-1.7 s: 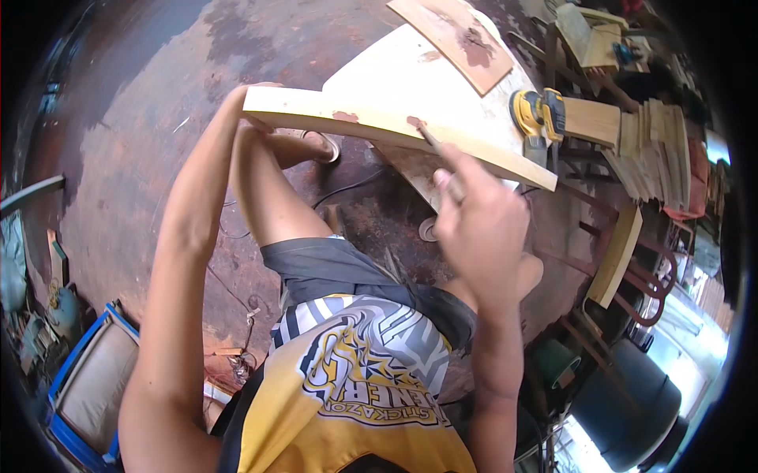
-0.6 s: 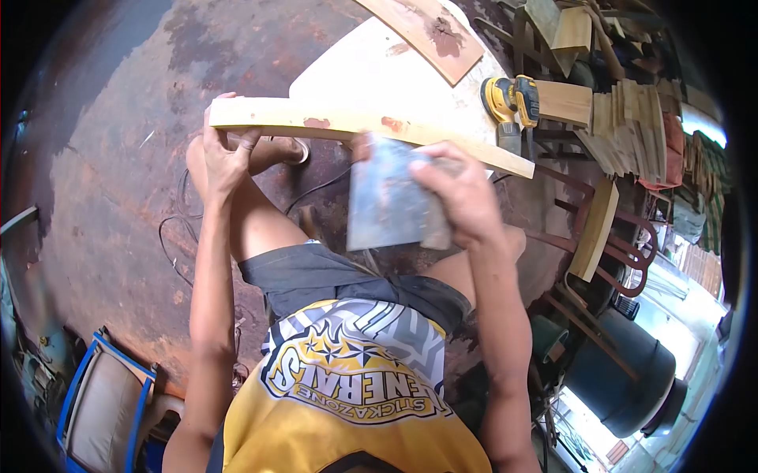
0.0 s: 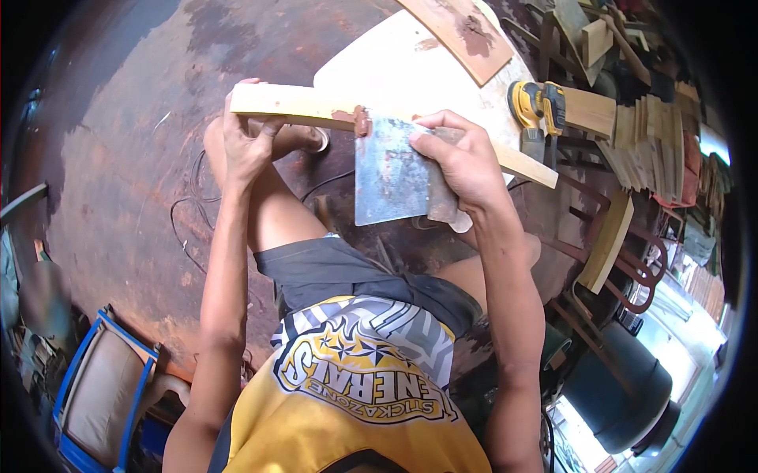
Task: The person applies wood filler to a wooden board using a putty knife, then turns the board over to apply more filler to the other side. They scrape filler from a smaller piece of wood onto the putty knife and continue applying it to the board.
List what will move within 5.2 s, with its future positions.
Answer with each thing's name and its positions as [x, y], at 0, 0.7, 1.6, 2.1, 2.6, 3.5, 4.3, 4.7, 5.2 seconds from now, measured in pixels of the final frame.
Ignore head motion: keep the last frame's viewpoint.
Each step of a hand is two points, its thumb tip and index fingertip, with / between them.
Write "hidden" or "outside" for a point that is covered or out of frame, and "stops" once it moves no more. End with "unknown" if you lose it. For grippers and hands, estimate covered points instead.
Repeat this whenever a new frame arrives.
curved pale wooden board: [388, 112] [390, 117] [393, 124] [412, 122] [404, 123] stops
wide metal putty knife: [400, 171] [377, 175] [536, 300] [534, 309] [532, 302] [527, 246] [483, 32] [490, 34] [504, 55]
left hand: [284, 105]/[259, 78] [285, 107]/[260, 78] [258, 80]/[273, 94] [331, 53]/[332, 49] [556, 432]/[555, 424] outside [277, 110]/[286, 106] [280, 134]/[277, 127] [298, 86]/[281, 75]
right hand: [411, 132]/[412, 125] [393, 141]/[392, 130] [557, 297]/[556, 292] [554, 309]/[553, 296] [550, 303]/[548, 284] [548, 264]/[541, 232] [501, 47]/[488, 28] [511, 47]/[492, 27] [523, 78]/[501, 50]

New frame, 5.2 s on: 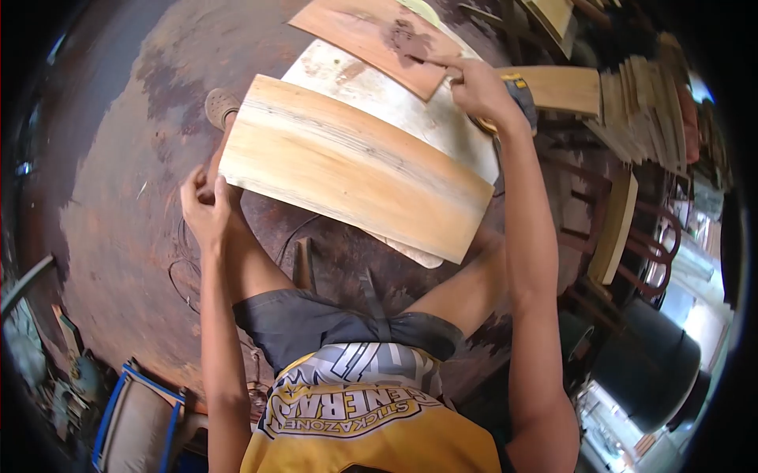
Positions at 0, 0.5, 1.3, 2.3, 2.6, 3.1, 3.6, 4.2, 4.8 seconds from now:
curved pale wooden board: [353, 163] [367, 171] stops
wide metal putty knife: [434, 63] [502, 213] [493, 196] [495, 208] [488, 220] [497, 215] [496, 200] [493, 199] [488, 193]
left hand: [217, 173]/[201, 164] [249, 146]/[240, 142] [304, 139]/[285, 116] stops
right hand: [464, 85]/[429, 56] [514, 232]/[506, 208] [495, 218]/[490, 196] [509, 227]/[496, 203] [511, 228]/[486, 212] [514, 231]/[497, 208] [508, 215]/[497, 196] [498, 214]/[496, 193] [493, 214]/[485, 186]

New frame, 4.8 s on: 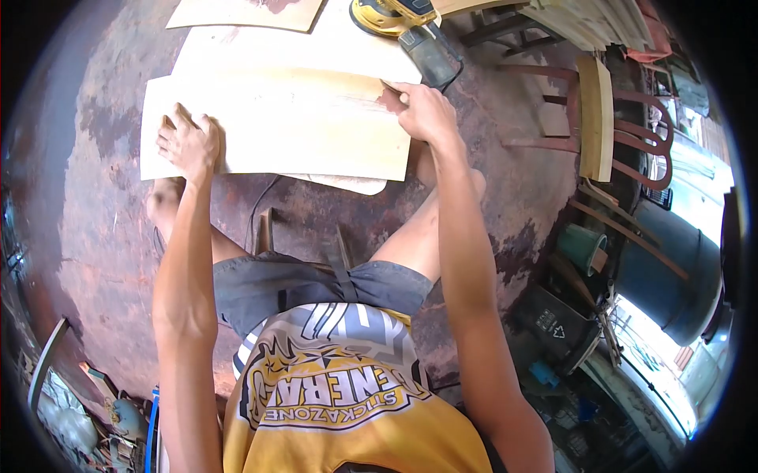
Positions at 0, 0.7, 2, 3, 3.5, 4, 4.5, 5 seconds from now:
curved pale wooden board: [280, 122] [272, 121] [276, 124] [269, 121] [260, 120] stops
wide metal putty knife: [397, 91] [368, 113] [385, 90] [367, 105] [398, 117] [368, 105] [375, 105] [337, 96]
right hand: [411, 110]/[393, 85] [385, 123]/[367, 107] [366, 111]/[358, 92] [351, 121]/[343, 101] [393, 94]/[400, 87] [346, 99]/[362, 94] [366, 97]/[362, 84] [338, 102]/[333, 93]

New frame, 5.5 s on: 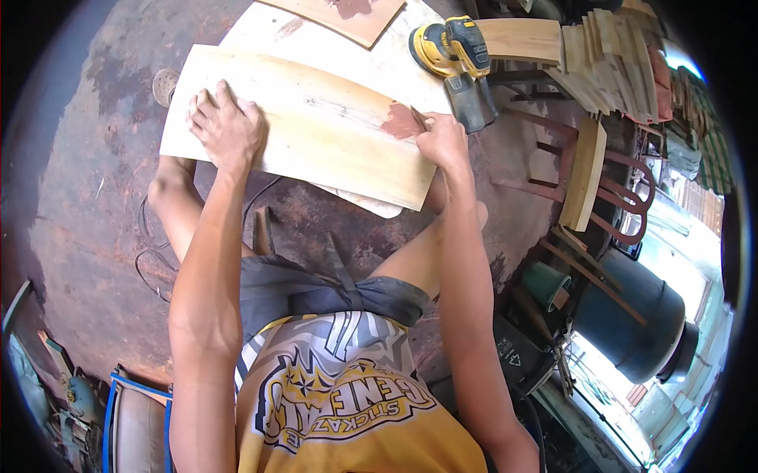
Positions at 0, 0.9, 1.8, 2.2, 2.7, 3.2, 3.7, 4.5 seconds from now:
curved pale wooden board: [306, 122] [313, 125] [321, 130] [321, 128] [320, 126] [311, 122] [318, 123] [305, 119]
wide metal putty knife: [422, 121] [472, 154] [459, 148] [438, 161] [429, 146] [443, 157] [461, 157] [447, 153]
right hand: [421, 128]/[417, 116] [484, 157]/[471, 135] [467, 156]/[457, 135] [447, 163]/[435, 145] [430, 152]/[421, 135] [441, 142]/[430, 125] [465, 146]/[458, 129] [457, 139]/[446, 123]

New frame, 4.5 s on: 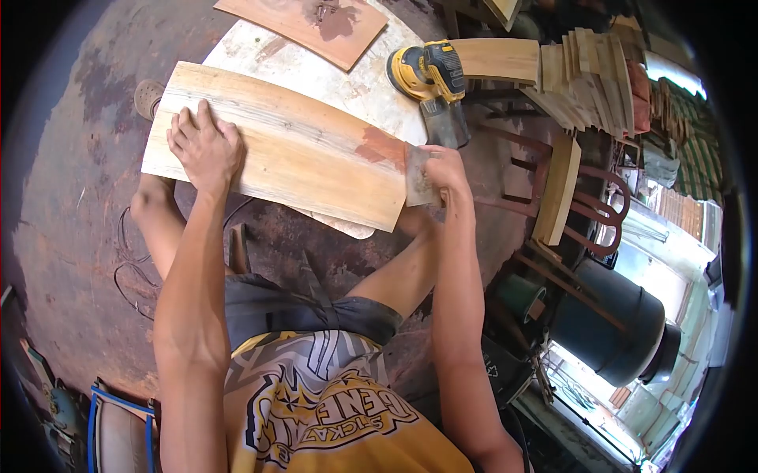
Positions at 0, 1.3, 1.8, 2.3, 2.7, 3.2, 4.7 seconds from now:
curved pale wooden board: [282, 143] [292, 148] [291, 148] [282, 144] [280, 145] [285, 155] [286, 163]
wide metal putty knife: [419, 176] [432, 174] [431, 179] [413, 170] [375, 148] [341, 181] [357, 152]
left hand: [223, 119]/[204, 97] [224, 120]/[204, 97] [224, 119]/[204, 97] [224, 121]/[204, 99] [211, 128]/[196, 104] [166, 146]/[150, 143] [170, 166]/[154, 165]
right hand: [430, 162]/[420, 146] [433, 169]/[429, 152] [427, 161]/[427, 154] [408, 158]/[409, 143] [382, 154]/[374, 133] [316, 185]/[310, 167] [369, 171]/[354, 150]

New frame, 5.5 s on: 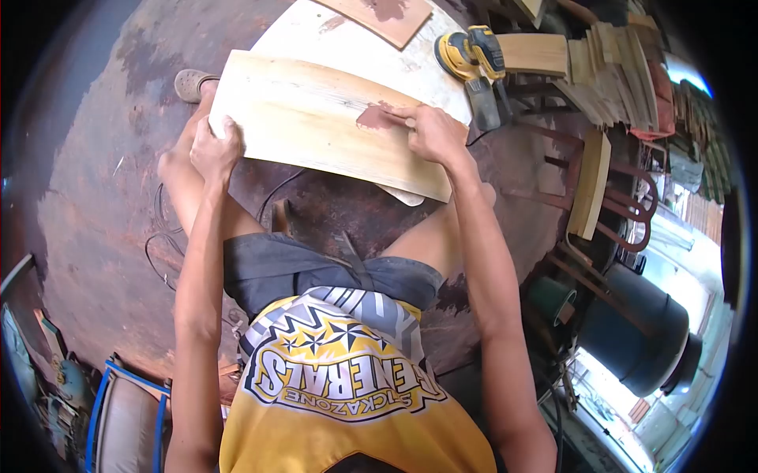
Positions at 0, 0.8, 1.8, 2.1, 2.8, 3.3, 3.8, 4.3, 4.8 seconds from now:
wide metal putty knife: [398, 118] [371, 128] [447, 147] [478, 160] [468, 134] [440, 115] [412, 110] [438, 129] [390, 116]
left hand: [227, 114]/[214, 114] [226, 115]/[212, 111] [210, 68]/[219, 81] [225, 38]/[229, 49] [233, 26]/[235, 33] [236, 23]/[236, 31] [251, 26]/[248, 34] [243, 29]/[243, 37] [235, 24]/[238, 32]
right hand: [421, 131]/[392, 111] [353, 139]/[344, 136] [453, 134]/[446, 121] [486, 149]/[482, 137] [469, 131]/[469, 120] [441, 116]/[440, 107] [416, 117]/[411, 101] [441, 134]/[439, 117] [390, 123]/[388, 109]

